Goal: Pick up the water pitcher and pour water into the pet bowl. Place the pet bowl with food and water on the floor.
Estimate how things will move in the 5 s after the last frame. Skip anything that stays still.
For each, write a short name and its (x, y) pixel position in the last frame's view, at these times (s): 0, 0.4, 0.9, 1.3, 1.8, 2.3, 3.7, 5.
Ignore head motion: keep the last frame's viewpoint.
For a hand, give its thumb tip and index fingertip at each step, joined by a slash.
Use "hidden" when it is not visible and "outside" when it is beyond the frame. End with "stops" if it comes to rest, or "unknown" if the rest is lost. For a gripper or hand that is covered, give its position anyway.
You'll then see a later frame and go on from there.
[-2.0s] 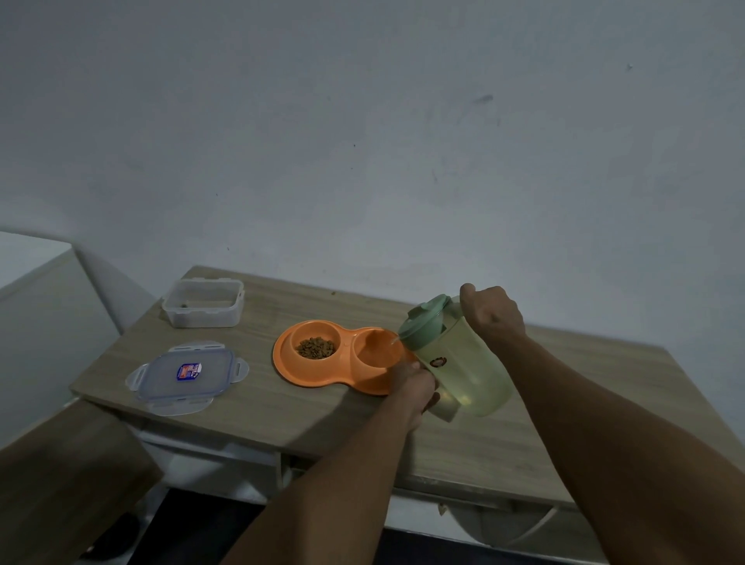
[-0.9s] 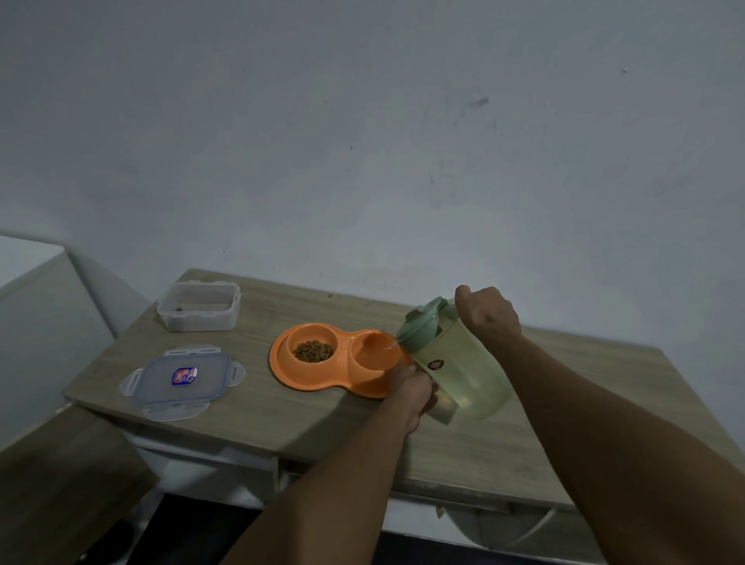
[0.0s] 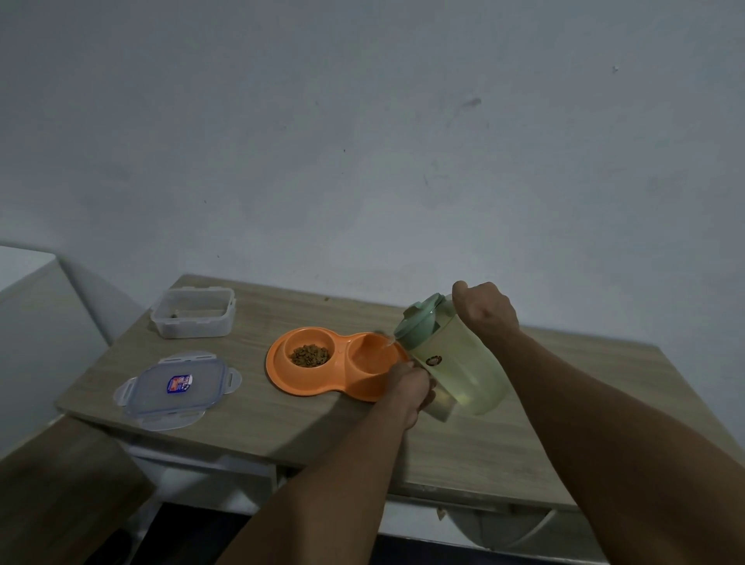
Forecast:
green-lidded water pitcher: (452, 355) (451, 355) (450, 356) (451, 356) (475, 359) (482, 346) stops
left hand: (424, 379)/(440, 363) (426, 380)/(439, 364) (426, 375)/(440, 366) (420, 371)/(429, 347) (438, 367)/(445, 343) (449, 363)/(457, 332) (280, 339)/(268, 338) (294, 363)/(279, 377)
right hand: (463, 287)/(469, 307) (465, 287)/(469, 308) (472, 295)/(472, 317) (499, 329)/(488, 339) (525, 359)/(517, 363) (535, 344)/(517, 352) (388, 346)/(398, 343) (398, 369)/(414, 377)

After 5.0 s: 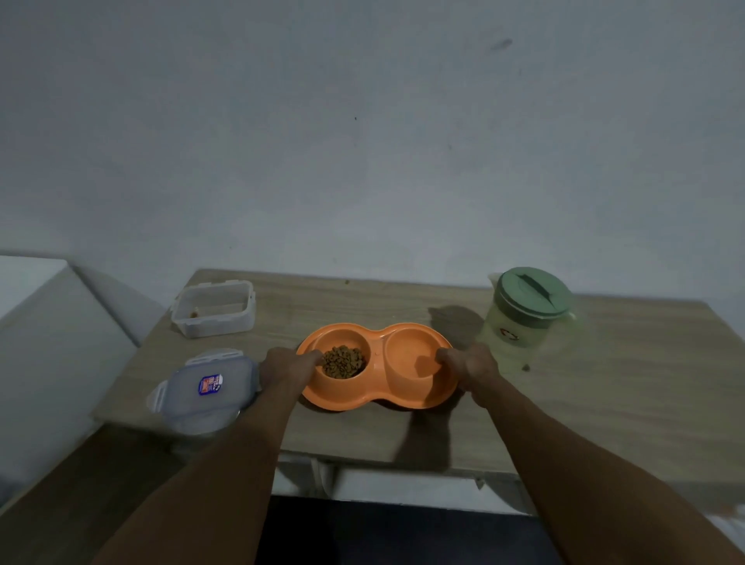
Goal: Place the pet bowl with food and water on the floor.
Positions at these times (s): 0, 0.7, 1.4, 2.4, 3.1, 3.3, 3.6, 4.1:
orange double pet bowl: (377, 366) (436, 495) outside outside outside outside outside outside
left hand: (325, 356)/(311, 372) (371, 453)/(350, 459) outside outside outside outside outside outside
right hand: (434, 354)/(450, 360) (523, 537)/(546, 555) outside outside outside outside outside outside

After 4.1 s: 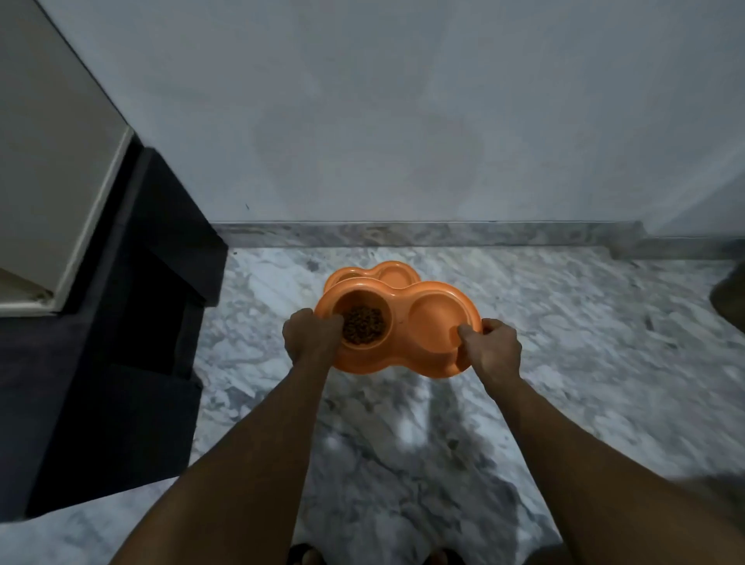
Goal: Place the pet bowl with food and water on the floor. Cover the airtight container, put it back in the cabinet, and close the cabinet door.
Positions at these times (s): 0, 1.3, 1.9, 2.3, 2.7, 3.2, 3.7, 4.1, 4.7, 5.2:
orange double pet bowl: (398, 327) (383, 362) (384, 355) (383, 355) (383, 362) (384, 361) (384, 361) hidden hidden hidden
left hand: (337, 315)/(326, 329) (343, 358)/(332, 350) (346, 350)/(334, 345) (347, 353)/(334, 347) (339, 367)/(333, 360) (319, 375)/(323, 371) outside unknown
right hand: (461, 324)/(467, 332) (423, 357)/(429, 350) (425, 349)/(431, 345) (423, 349)/(434, 347) (420, 367)/(433, 369) (423, 382)/(431, 379) (416, 147)/(431, 186) unknown

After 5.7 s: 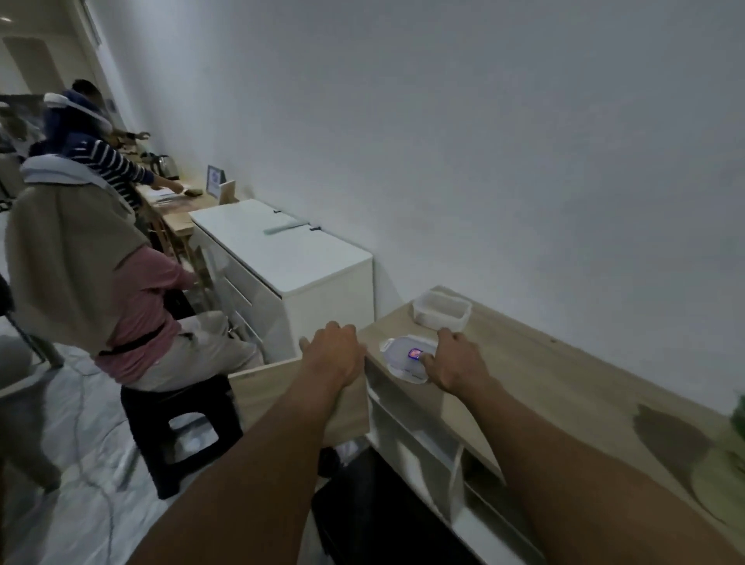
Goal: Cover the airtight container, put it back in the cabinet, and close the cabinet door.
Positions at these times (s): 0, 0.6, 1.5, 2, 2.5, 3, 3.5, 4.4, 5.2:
clear container lid with blue label: (413, 355) (413, 355) (414, 355) (417, 356) (438, 297) (444, 304) stops
left hand: (361, 341)/(352, 333) (388, 319)/(381, 316) (397, 343)/(395, 335) (401, 348)/(389, 347) (419, 290)/(411, 291) (426, 294)/(415, 295) stops
right hand: (422, 353)/(438, 343) (412, 338)/(435, 330) (419, 344)/(446, 349) (430, 353)/(449, 360) (447, 294)/(471, 307) (455, 302)/(479, 308) stops

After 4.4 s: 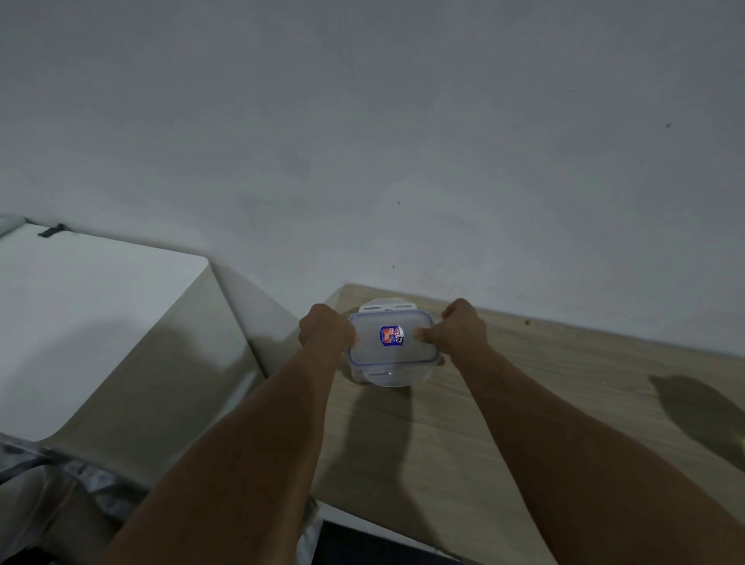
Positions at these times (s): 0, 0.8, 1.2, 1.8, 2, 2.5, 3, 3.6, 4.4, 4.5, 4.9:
clear container lid with blue label: (392, 337) (392, 336) (392, 337) (392, 337) (393, 337) (392, 337) (391, 335) (392, 338) (398, 360) (402, 370) (427, 470)
clear plastic food container: (392, 360) (392, 357) (391, 359) (392, 359) (392, 359) (389, 361) (386, 358) (389, 362) (394, 384) (398, 393) (424, 514)
left hand: (359, 341)/(337, 333) (359, 335)/(328, 330) (355, 337)/(335, 333) (347, 328)/(324, 322) (352, 335)/(336, 331) (353, 336)/(337, 330) (349, 334)/(336, 329) (348, 332)/(336, 331) (364, 353)/(364, 356) (370, 370)/(367, 361) (377, 477)/(365, 462)
right hand: (410, 332)/(442, 321) (410, 329)/(448, 332) (409, 337)/(437, 339) (411, 335)/(442, 339) (412, 333)/(438, 337) (400, 371)/(417, 334) (406, 383)/(398, 308) (392, 368)/(415, 304) (424, 370)/(434, 388) (432, 383)/(438, 398) (471, 492)/(483, 491)

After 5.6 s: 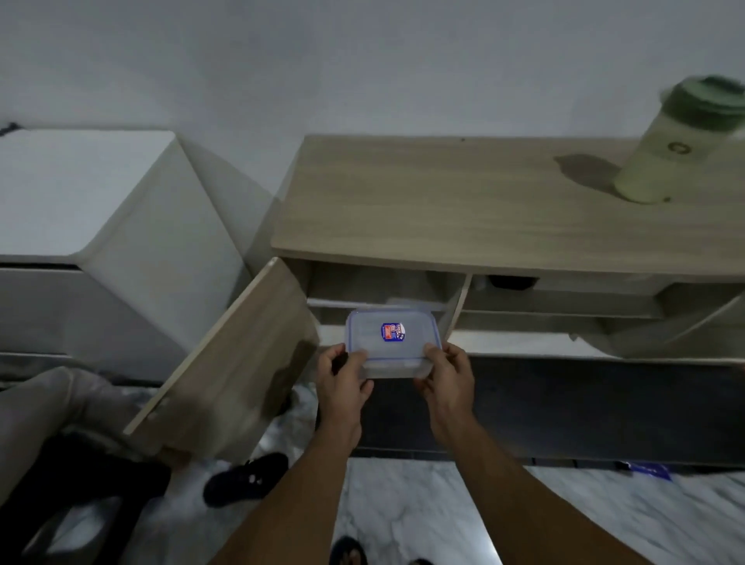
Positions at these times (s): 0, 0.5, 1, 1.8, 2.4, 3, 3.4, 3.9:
clear container lid with blue label: (392, 332) (384, 335) (389, 307) (386, 286) (386, 275) stops
clear plastic food container: (392, 351) (385, 348) (390, 318) (387, 295) (387, 287) stops
wooden cabinet door: (233, 375) (233, 375) (233, 375) (233, 375) (233, 375) (233, 375) (238, 365) (263, 381)
left hand: (364, 352)/(350, 344) (365, 354)/(355, 349) (370, 325)/(363, 320) (371, 323)/(358, 305) (368, 328)/(353, 298) (316, 337)/(319, 346) (169, 375)/(171, 366) (179, 400)/(185, 407)
right hand: (425, 350)/(430, 347) (409, 352)/(416, 353) (412, 321)/(417, 322) (415, 308)/(414, 302) (410, 309)/(412, 298) (369, 321)/(368, 333) (252, 337)/(234, 293) (233, 348)/(246, 341)

